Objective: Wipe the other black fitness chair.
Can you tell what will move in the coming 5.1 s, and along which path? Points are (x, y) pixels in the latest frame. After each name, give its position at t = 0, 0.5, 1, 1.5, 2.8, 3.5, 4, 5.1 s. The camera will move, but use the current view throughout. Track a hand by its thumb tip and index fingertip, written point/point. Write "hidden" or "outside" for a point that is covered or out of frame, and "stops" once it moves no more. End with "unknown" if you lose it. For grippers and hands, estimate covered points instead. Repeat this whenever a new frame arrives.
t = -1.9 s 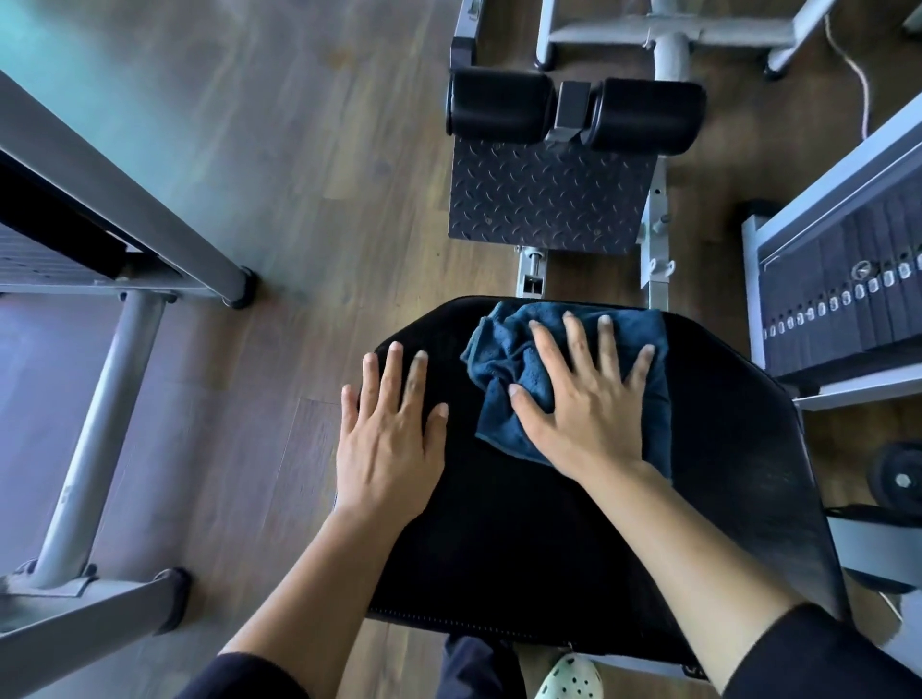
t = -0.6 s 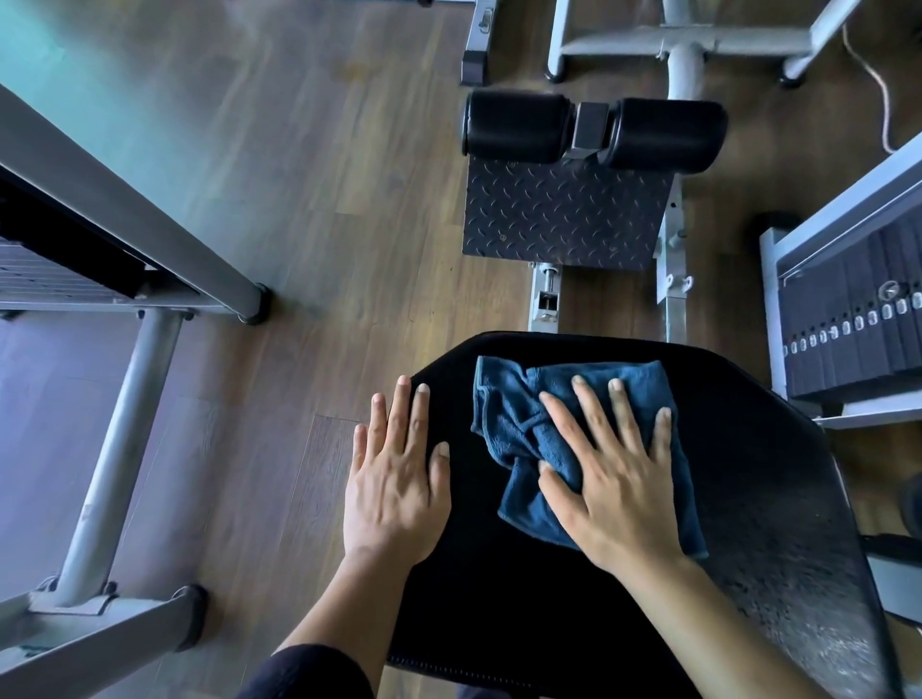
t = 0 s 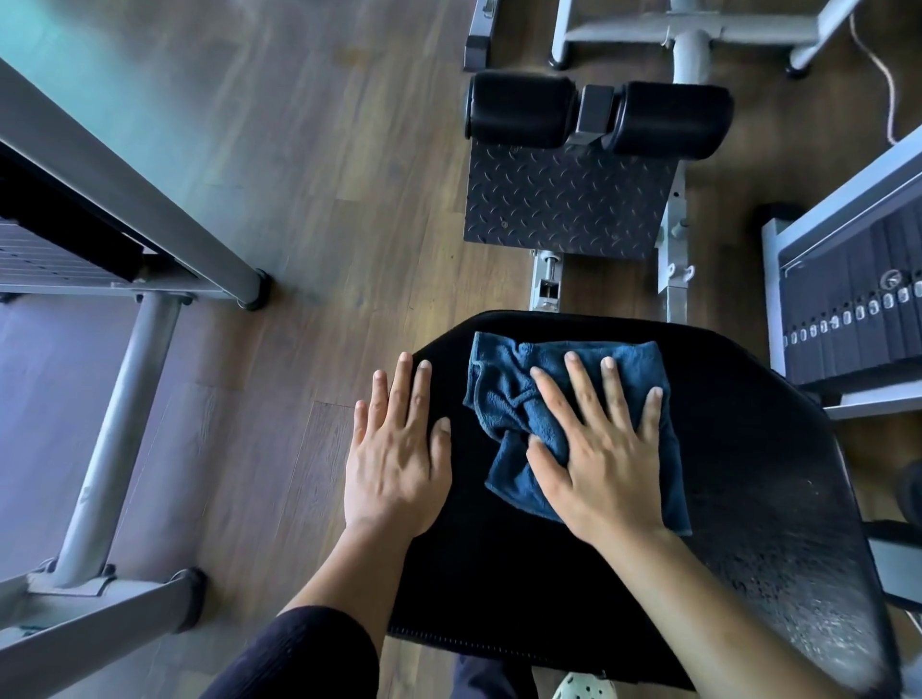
blue cleaning cloth: (576, 429) (557, 430) (567, 444) (565, 423) (511, 396) (401, 470) (642, 449) (434, 519)
left hand: (439, 416)/(420, 354) (439, 418)/(420, 357) (493, 411)/(448, 343) (634, 429)/(603, 351) (565, 404)/(569, 366) (441, 437)/(408, 395) (709, 469)/(705, 423) (490, 505)/(476, 447)
right hand: (534, 436)/(540, 372) (514, 441)/(522, 377) (717, 412)/(732, 368) (709, 419)/(720, 369) (709, 416)/(719, 367) (723, 424)/(729, 372) (790, 505)/(805, 447) (812, 536)/(818, 466)

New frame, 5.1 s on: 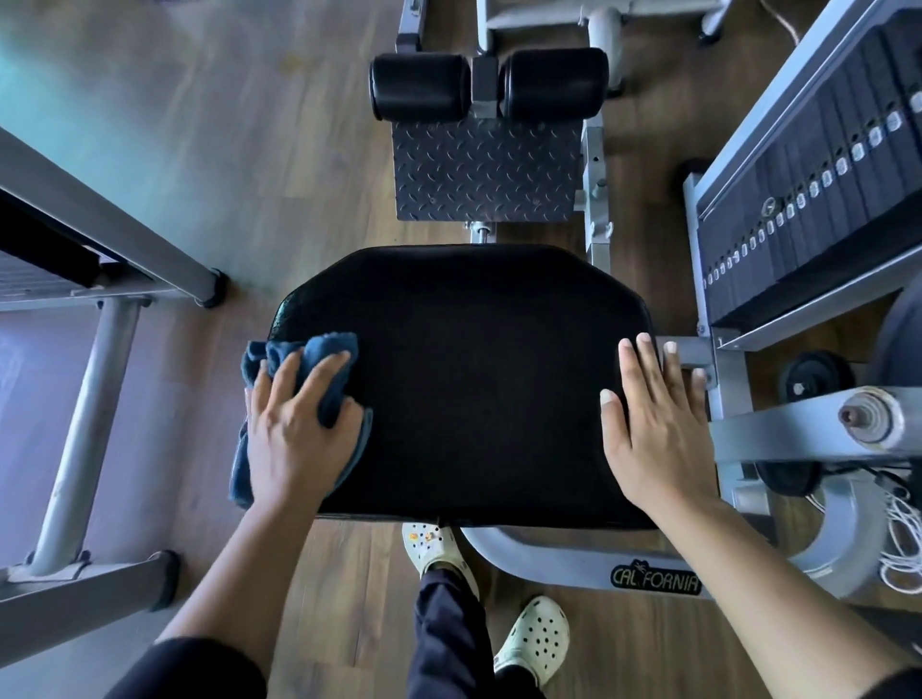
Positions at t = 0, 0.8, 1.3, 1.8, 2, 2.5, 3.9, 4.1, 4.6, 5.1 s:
blue cleaning cloth: (300, 414) (510, 308) (519, 272) (321, 322) (392, 337) (438, 364) (516, 264) (402, 263) (431, 305) (426, 317)
left hand: (344, 395)/(338, 354) (556, 314)/(565, 280) (558, 277)/(570, 251) (357, 307)/(352, 274) (436, 329)/(435, 292) (479, 375)/(496, 337) (559, 265)/(565, 239) (439, 254)/(444, 227) (471, 305)/(475, 275) (467, 315)/(468, 283)
right hand: (609, 390)/(627, 339) (639, 419)/(652, 369) (628, 365)/(643, 325) (565, 334)/(588, 295) (572, 346)/(592, 306) (587, 367)/(606, 325) (596, 313)/(616, 277) (583, 305)/(604, 268) (589, 337)/(614, 297) (593, 362)/(614, 319)

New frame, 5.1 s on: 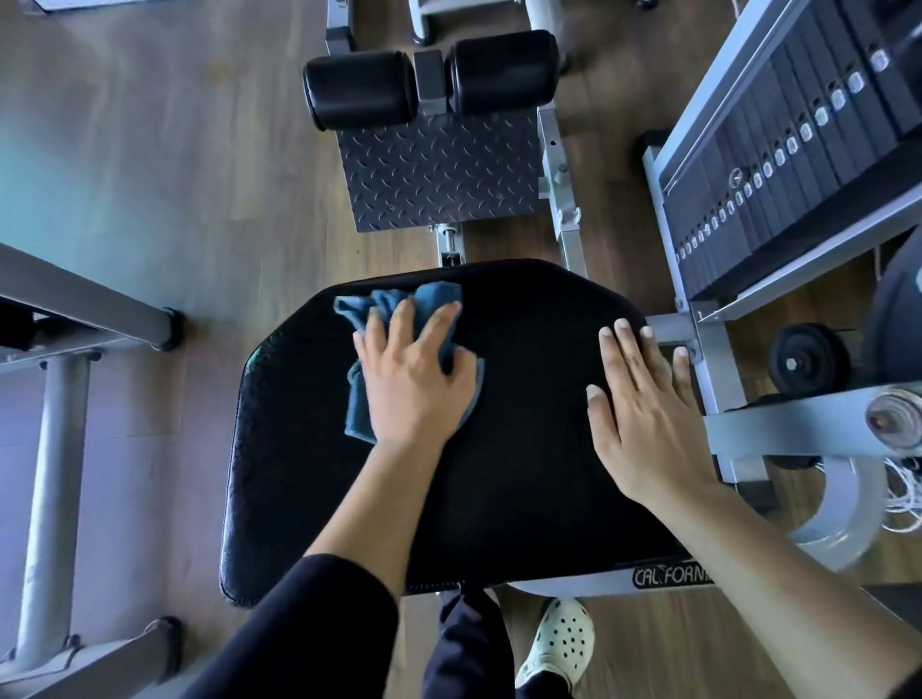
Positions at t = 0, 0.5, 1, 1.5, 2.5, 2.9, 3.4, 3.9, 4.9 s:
blue cleaning cloth: (411, 357) (472, 419) (516, 360) (578, 364) (630, 382) (623, 364) (623, 526) (530, 528) (568, 385)
left hand: (456, 351)/(450, 313) (377, 374)/(370, 329) (371, 377)/(364, 325) (372, 377)/(363, 326) (373, 376)/(365, 326) (373, 375)/(365, 326) (416, 543)/(380, 440) (392, 612)/(361, 498) (330, 413)/(312, 359)
right hand: (597, 385)/(610, 333) (510, 388)/(530, 327) (480, 351)/(490, 312) (552, 352)/(571, 318) (617, 375)/(648, 342) (614, 348)/(647, 307) (581, 581)/(598, 491) (506, 581)/(483, 513) (526, 368)/(547, 329)

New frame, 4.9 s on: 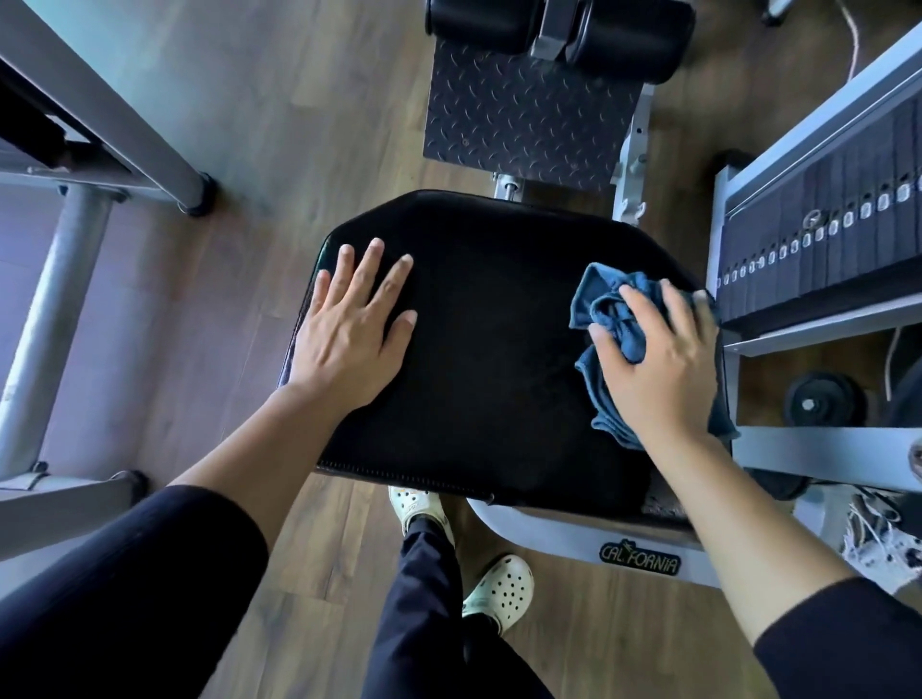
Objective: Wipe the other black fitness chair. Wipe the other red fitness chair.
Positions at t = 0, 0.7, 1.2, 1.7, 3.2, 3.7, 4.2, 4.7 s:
blue cleaning cloth: (641, 349) (495, 265) (424, 355) (429, 354) outside hidden hidden hidden
left hand: (407, 307)/(402, 251) (356, 275)/(352, 226) (319, 307)/(316, 260) (401, 332)/(366, 334) outside unknown
right hand: (603, 323)/(630, 294) (448, 241)/(470, 212) (372, 353)/(397, 301) (444, 358)/(505, 339) outside unknown

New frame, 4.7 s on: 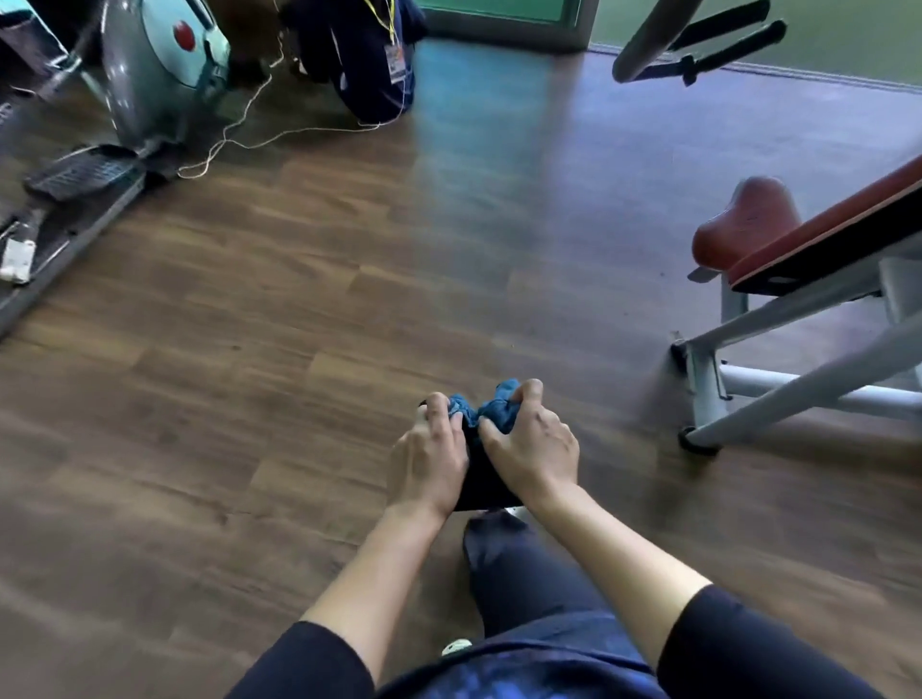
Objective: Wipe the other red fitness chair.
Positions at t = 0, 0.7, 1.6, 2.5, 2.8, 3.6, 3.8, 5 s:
blue cleaning cloth: (480, 441) (469, 127) (590, 2) (760, 9) (786, 55) (804, 211) (786, 224) (797, 242)
left hand: (455, 411)/(443, 406) (457, 106)/(450, 112) outside (778, 0)/(773, 10) (806, 49)/(801, 60) (825, 212)/(825, 222) (804, 224)/(805, 231) (784, 240)/(781, 255)
right hand: (488, 411)/(521, 396) (474, 114)/(493, 110) outside (772, 10)/(775, 17) (795, 60)/(798, 61) (805, 218)/(793, 229) (775, 229)/(764, 238) (743, 243)/(736, 262)

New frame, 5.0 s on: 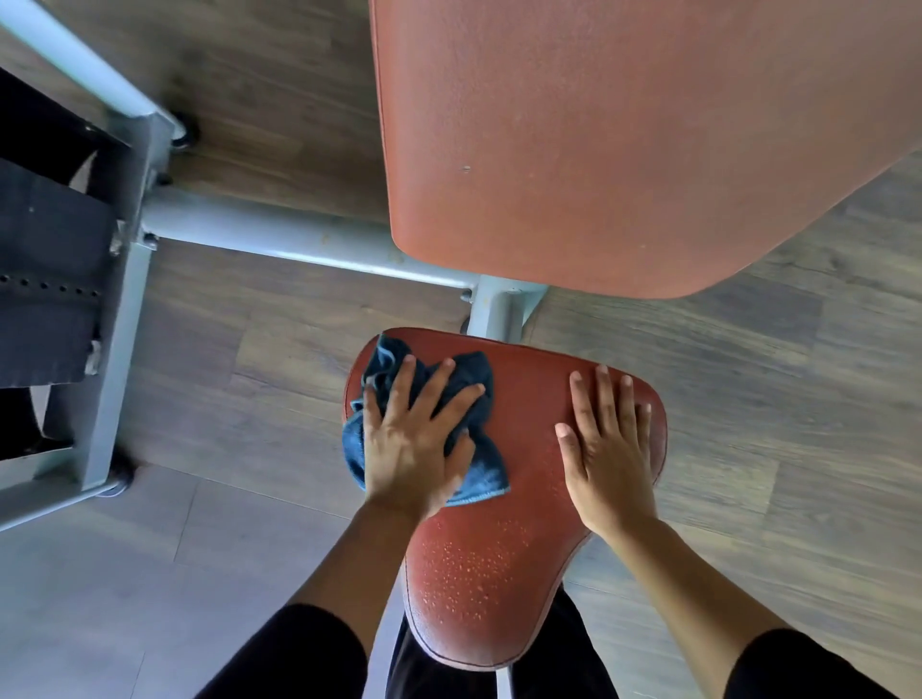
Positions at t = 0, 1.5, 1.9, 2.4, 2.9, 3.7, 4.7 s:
blue cleaning cloth: (424, 424) (420, 437) (435, 469) (423, 443) (424, 443) (535, 412) (595, 435)
left hand: (463, 426)/(470, 389) (470, 436)/(473, 396) (478, 472)/(492, 423) (459, 443)/(475, 402) (458, 442)/(478, 400) (586, 432)/(613, 386) (636, 458)/(666, 424)
right hand: (564, 421)/(580, 373) (559, 427)/(576, 360) (554, 411)/(575, 361) (554, 411)/(574, 358) (556, 411)/(578, 358) (634, 453)/(659, 398) (671, 508)/(678, 423)

